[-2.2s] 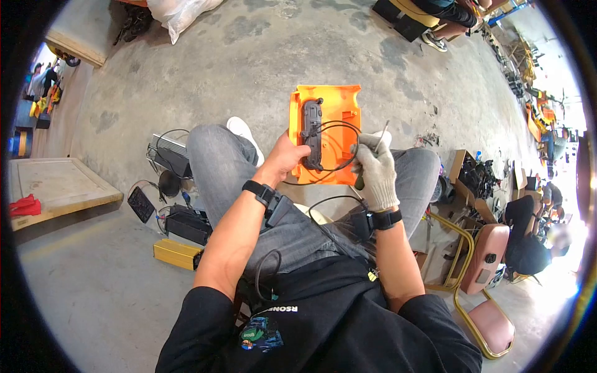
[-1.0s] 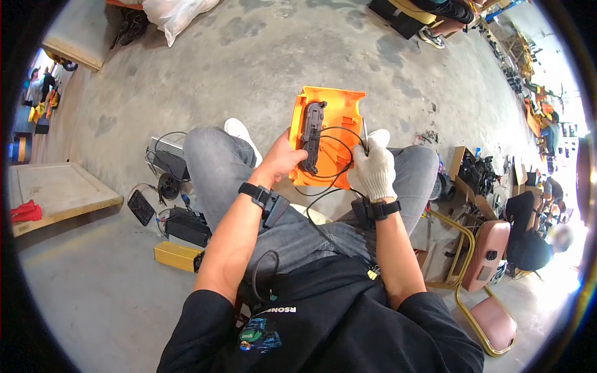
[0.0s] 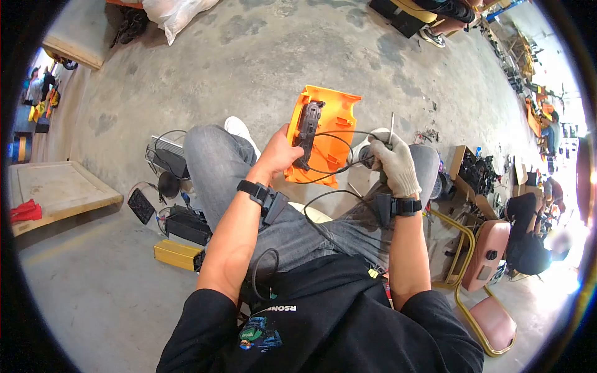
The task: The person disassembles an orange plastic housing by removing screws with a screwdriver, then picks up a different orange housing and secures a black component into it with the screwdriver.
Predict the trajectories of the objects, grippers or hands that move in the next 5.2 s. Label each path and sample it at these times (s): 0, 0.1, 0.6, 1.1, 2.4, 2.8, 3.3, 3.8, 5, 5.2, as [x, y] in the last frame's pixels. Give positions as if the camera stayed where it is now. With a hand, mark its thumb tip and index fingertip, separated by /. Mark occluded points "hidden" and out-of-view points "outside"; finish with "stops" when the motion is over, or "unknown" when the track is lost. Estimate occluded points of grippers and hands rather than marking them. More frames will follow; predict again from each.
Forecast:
green-handled screwdriver: [388, 150] [392, 148] [391, 152] [358, 170] [391, 155] [358, 153] [351, 149] [368, 158] [389, 162] [388, 162]
thin black cable: [368, 145] [368, 144] [354, 141] [352, 140] [378, 127] [354, 127] [347, 121] [360, 126] [381, 130] [382, 130]
left hand: [299, 151]/[304, 130] [298, 151]/[303, 130] [302, 150]/[309, 132] [301, 148]/[308, 131] [299, 148]/[306, 131] [302, 153]/[312, 131] [304, 157]/[315, 134] [305, 155]/[309, 136] [308, 149]/[308, 139] [311, 147]/[310, 138]
right hand: [373, 142]/[368, 139] [379, 139]/[377, 136] [381, 139]/[380, 140] [348, 152]/[342, 160] [387, 136]/[381, 133] [346, 146]/[347, 138] [332, 131]/[332, 127] [360, 138]/[353, 128] [389, 140]/[389, 130] [387, 140]/[387, 129]

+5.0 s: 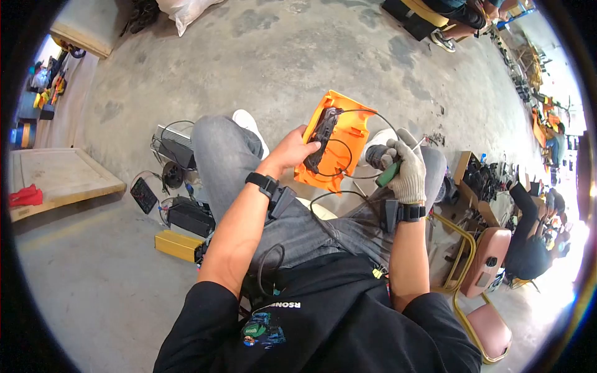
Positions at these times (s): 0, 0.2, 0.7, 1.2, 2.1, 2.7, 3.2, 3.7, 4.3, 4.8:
orange plastic housing with black component: [334, 141] [333, 140] [335, 138] [333, 133] [327, 123] stops
green-handled screwdriver: [398, 162] [398, 163] [379, 166] [374, 167] [375, 168] [374, 165] [362, 169] [351, 169] [341, 168] [337, 169]
thin black cable: [392, 131] [393, 131] [364, 141] [356, 142] [353, 141] [350, 140] [341, 138] [336, 135] [334, 129] [337, 130]
left hand: [319, 145]/[318, 135] [322, 144]/[321, 135] [322, 142]/[321, 132] [316, 135]/[316, 127] [305, 128]/[313, 119] [298, 136]/[310, 118] [298, 136]/[309, 119] [303, 133]/[312, 122] stops
right hand: [400, 141]/[400, 131] [398, 141]/[398, 129] [371, 153]/[367, 141] [363, 157]/[358, 147] [364, 156]/[359, 149] [362, 158]/[358, 148] [353, 163]/[347, 154] [344, 164]/[340, 155] [333, 167]/[329, 147] [328, 169]/[325, 162]

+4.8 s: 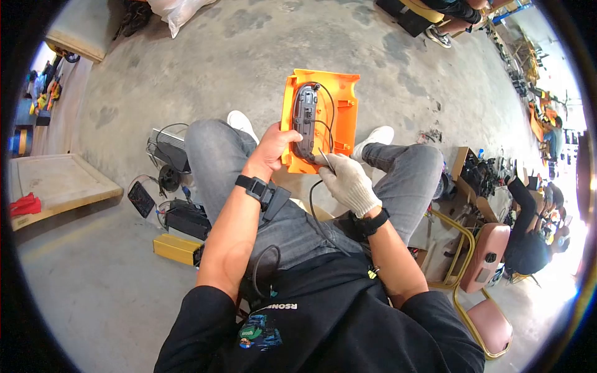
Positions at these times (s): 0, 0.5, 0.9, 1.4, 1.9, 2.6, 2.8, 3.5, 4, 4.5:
orange plastic housing with black component: [320, 120] [322, 120] [321, 120] [321, 121] [321, 123] [328, 136] [329, 137] [331, 141] [323, 126] [308, 115]
green-handled screwdriver: [332, 170] [338, 162] [344, 164] [351, 162] [362, 161] [362, 124] [370, 123] [359, 128] [353, 140] [341, 163]
thin black cable: [331, 130] [339, 127] [339, 127] [343, 125] [354, 126] [346, 111] [353, 105] [347, 118] [344, 119] [320, 124]
left hand: [299, 135]/[308, 126] [302, 130]/[309, 125] [302, 126]/[308, 123] [303, 128]/[307, 122] [303, 130]/[305, 122] [311, 138]/[314, 130] [313, 139]/[317, 130] [315, 141]/[318, 133] [305, 129]/[311, 123] [289, 119]/[298, 116]
right hand: [323, 170]/[320, 162] [329, 157]/[329, 144] [337, 155]/[340, 138] [341, 159]/[341, 141] [354, 156]/[354, 140] [349, 113]/[352, 110] [356, 108]/[358, 103] [347, 117]/[355, 118] [346, 131]/[349, 118] [333, 152]/[331, 135]

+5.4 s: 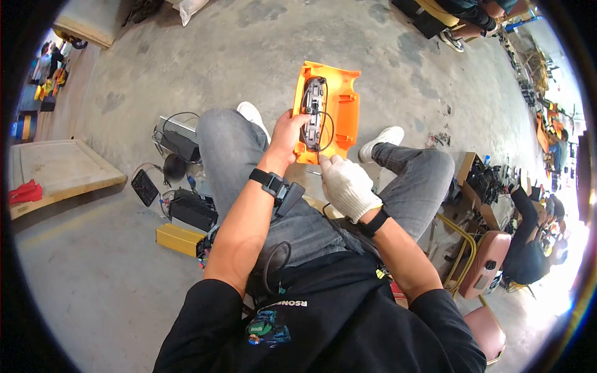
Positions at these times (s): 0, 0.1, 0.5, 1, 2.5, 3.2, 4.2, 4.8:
orange plastic housing with black component: [326, 112] [327, 112] [330, 113] [334, 117] [344, 151] stops
green-handled screwdriver: [326, 175] [326, 176] [331, 172] [335, 173] [365, 152] [377, 148] [372, 157] [372, 158]
thin black cable: [324, 126] [324, 125] [327, 127] [330, 131] [343, 144] [351, 146] stops
left hand: [308, 116]/[313, 111] [309, 115]/[314, 111] [316, 118]/[316, 114] [320, 121]/[322, 115] [345, 152]/[347, 135] [339, 151]/[343, 140] [336, 131]/[343, 138] [335, 131]/[341, 137]
right hand: [329, 173]/[327, 159] [326, 174]/[325, 161] [320, 171]/[325, 168] [328, 173]/[324, 167] [342, 152]/[342, 146] [355, 137]/[362, 134] [354, 150]/[361, 148] [357, 154]/[355, 146]

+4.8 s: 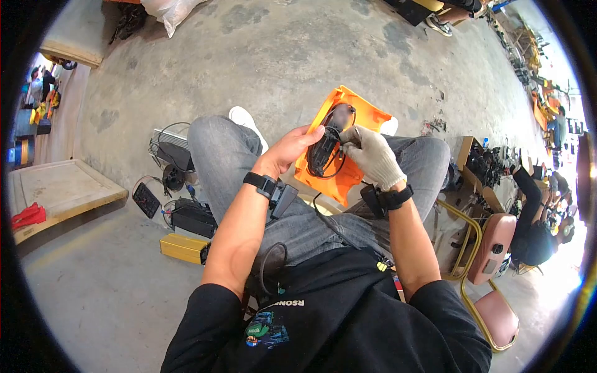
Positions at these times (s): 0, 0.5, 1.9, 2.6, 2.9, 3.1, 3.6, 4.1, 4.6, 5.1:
orange plastic housing with black component: [338, 145] [338, 146] [337, 142] [335, 132] [332, 124] [331, 124] [334, 124] [336, 135] [337, 139] [334, 143]
green-handled screwdriver: [363, 150] [360, 152] [354, 152] [381, 153] [383, 159] [385, 158] [372, 145] [367, 128] [367, 124] [367, 133]
thin black cable: [338, 140] [337, 141] [333, 138] [333, 130] [330, 123] [329, 123] [331, 123] [336, 128] [336, 132] [337, 136]
left hand: [323, 127]/[331, 132] [323, 127]/[331, 133] [321, 126]/[331, 131] [315, 118]/[326, 124] [309, 113]/[322, 119] [307, 111]/[320, 118] [310, 113]/[322, 117] [323, 122]/[331, 123] [327, 128]/[332, 130] [331, 130]/[332, 133]
right hand: [347, 147]/[345, 140] [347, 148]/[347, 142] [337, 150]/[346, 139] [366, 136]/[374, 128] [368, 143]/[372, 141] [368, 139]/[372, 132] [356, 121]/[357, 118] [354, 98]/[354, 96] [352, 100]/[356, 101] [357, 101]/[353, 112]

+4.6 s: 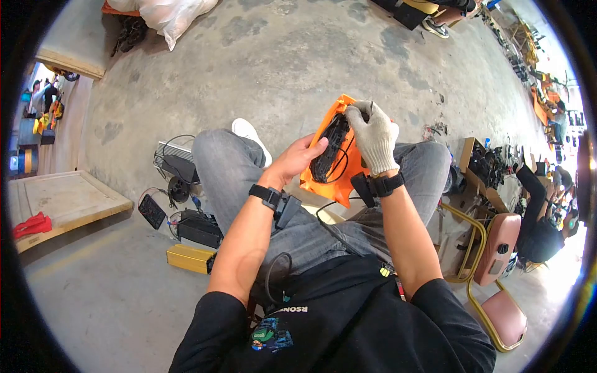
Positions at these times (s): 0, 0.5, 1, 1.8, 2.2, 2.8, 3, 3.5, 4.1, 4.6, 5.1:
orange plastic housing with black component: [338, 149] [335, 153] [336, 155] [336, 152] [333, 135] [330, 137] [333, 138] [335, 138] [339, 134] [337, 132] [331, 138]
green-handled screwdriver: [367, 133] [367, 142] [366, 145] [364, 144] [388, 156] [379, 167] stops
thin black cable: [337, 143] [337, 146] [337, 150] [336, 148] [329, 133] [323, 133] [324, 134] [311, 141] [306, 145] [310, 145] [313, 141]
left hand: [327, 138]/[333, 140] [331, 141]/[333, 143] [334, 145]/[332, 143] [330, 141]/[332, 144] [310, 123]/[324, 129] [302, 124]/[317, 132] [302, 125]/[318, 134] [303, 133]/[308, 129] [280, 134]/[283, 121] [286, 133]/[289, 131] [293, 125]/[291, 130]
right hand: [350, 110]/[355, 110] [355, 111]/[352, 122] [354, 114]/[352, 124] [352, 116]/[355, 119] [382, 124]/[378, 131] [358, 152]/[356, 156] [362, 154]/[357, 161] [359, 156]/[356, 159] [361, 151]/[359, 160] [360, 154]/[356, 160] [357, 160]/[350, 160]

